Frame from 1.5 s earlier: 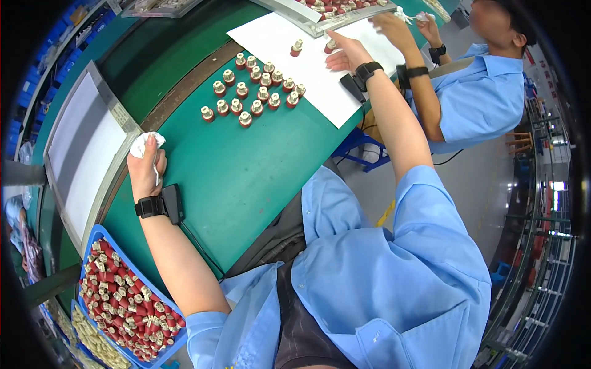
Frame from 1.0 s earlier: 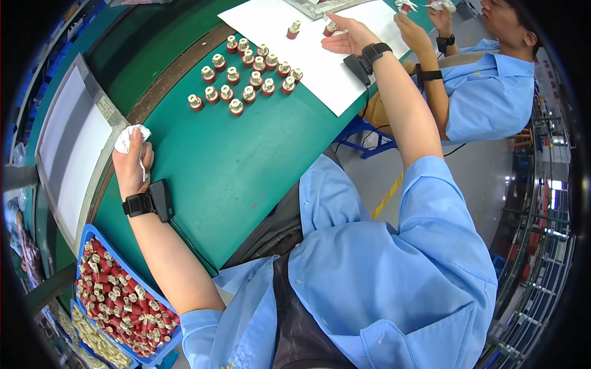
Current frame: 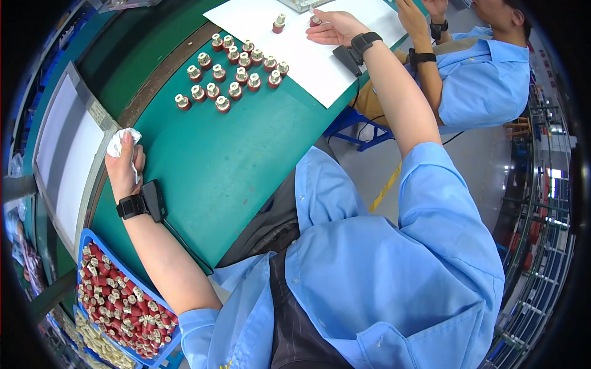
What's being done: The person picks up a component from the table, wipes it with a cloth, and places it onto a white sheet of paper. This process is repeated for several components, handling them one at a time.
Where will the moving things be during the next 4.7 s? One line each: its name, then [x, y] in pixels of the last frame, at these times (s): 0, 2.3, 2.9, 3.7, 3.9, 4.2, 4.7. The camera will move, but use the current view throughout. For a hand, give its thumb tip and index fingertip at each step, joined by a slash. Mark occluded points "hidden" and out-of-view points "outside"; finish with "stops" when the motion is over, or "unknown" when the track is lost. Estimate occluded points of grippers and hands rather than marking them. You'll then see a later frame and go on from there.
red component with metal top: [316, 20] hidden hidden [293, 84] [289, 85] stops
right hand: [316, 10]/[312, 22] [302, 20]/[311, 26] [293, 62]/[302, 59] [292, 89]/[294, 79] [288, 87]/[293, 78] [283, 87]/[295, 76] [306, 13]/[310, 16]

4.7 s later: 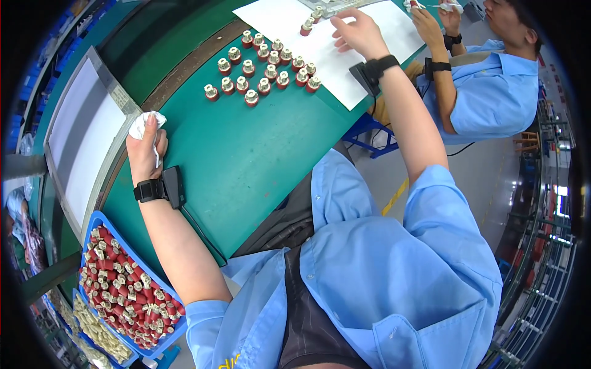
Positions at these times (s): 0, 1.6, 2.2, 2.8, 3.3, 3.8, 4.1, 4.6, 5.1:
red component with metal top: [316, 16] [322, 50] [322, 51] [321, 52] [333, 42] [309, 78] [298, 91] [293, 89] [293, 89]
right hand: [333, 18]/[336, 21] [326, 29]/[327, 40] [319, 38]/[322, 49] [320, 43]/[319, 51] [332, 38]/[327, 40] [306, 85]/[308, 73] [299, 93]/[294, 82] [306, 70]/[306, 51] [339, 16]/[345, 26]

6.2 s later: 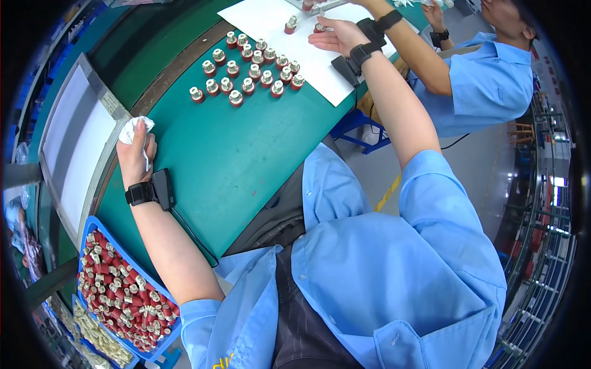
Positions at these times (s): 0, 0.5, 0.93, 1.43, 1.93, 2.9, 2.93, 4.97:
red component with metal top: [319, 28] [315, 49] [273, 90] [264, 99] stops
red component with metal top: [307, 5] [307, 5] [307, 5] [307, 5] [302, 11] [299, 49] stops
right hand: [317, 16]/[316, 29] [306, 49]/[302, 49] [278, 90]/[273, 78] [270, 91]/[264, 81] outside [302, 42]/[306, 40] [302, 42]/[307, 40] [299, 38]/[300, 51]

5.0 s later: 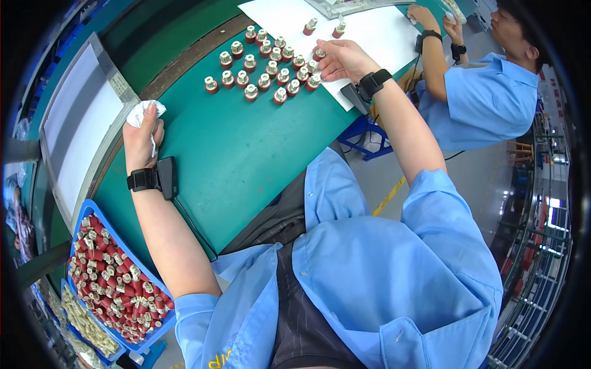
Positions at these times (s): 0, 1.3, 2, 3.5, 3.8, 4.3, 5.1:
white wiping cloth: [145, 113] [135, 113] [255, 162] [254, 167] [235, 156] [253, 169] [259, 162]
red component with metal top: [319, 54] [283, 139] [284, 143] [279, 141] stops
left hand: [151, 103]/[157, 107] [146, 106]/[155, 106] [244, 167]/[260, 159] [239, 171]/[254, 162] [230, 166]/[245, 156] [240, 169]/[255, 160] [239, 174]/[247, 167]
right hand: [317, 41]/[316, 54] [280, 149]/[280, 132] [283, 146]/[289, 141] [277, 150]/[280, 142] [275, 149]/[280, 143] [278, 148]/[283, 142] [282, 148]/[281, 140]

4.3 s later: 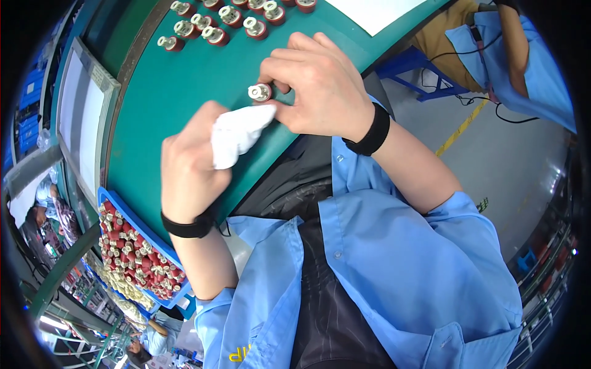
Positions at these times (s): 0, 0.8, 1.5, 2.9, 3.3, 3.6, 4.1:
white wiping cloth: [238, 131] [250, 119] [267, 183] [204, 133] [189, 121] [201, 115] [217, 125]
left hand: [221, 133]/[238, 119] [226, 138]/[234, 128] [251, 188]/[254, 181] [196, 143]/[202, 136] [193, 136]/[201, 127] [191, 135]/[201, 124] [203, 135]/[213, 125]
right hand: [273, 97]/[276, 88] [279, 96]/[271, 86] [266, 99]/[261, 87] [270, 98]/[263, 91] [267, 103]/[262, 91] [261, 106]/[261, 91] [264, 109]/[263, 91]

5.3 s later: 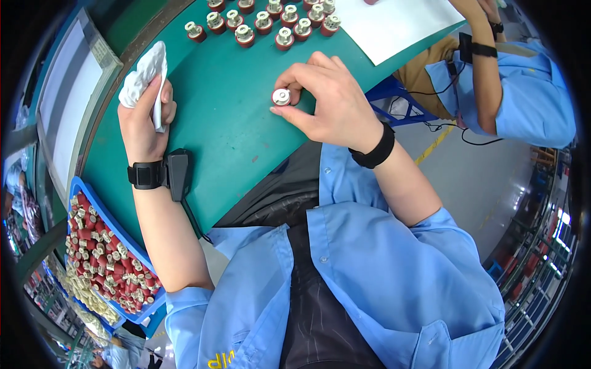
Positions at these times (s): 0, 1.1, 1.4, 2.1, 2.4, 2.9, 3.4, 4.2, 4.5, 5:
white wiping cloth: [145, 78] [159, 72] [160, 72] [162, 72] [160, 71] [161, 74] [153, 83] [223, 146] [229, 145] [226, 155]
red component with metal top: [283, 97] [350, 31] [344, 33] [344, 33] [344, 33] [344, 33] [344, 33] hidden hidden hidden
red component with metal top: hidden outside outside outside outside [377, 26] [265, 125] [265, 124] [263, 125] [259, 127]
left hand: [156, 77]/[161, 69] [171, 76]/[175, 74] unknown
right hand: [287, 107]/[284, 92] [345, 42]/[351, 28] [375, 18]/[381, 12] outside outside [382, 7]/[365, 26] [264, 121]/[264, 120] [266, 132]/[268, 109] [270, 127]/[270, 115] [269, 131]/[265, 119]

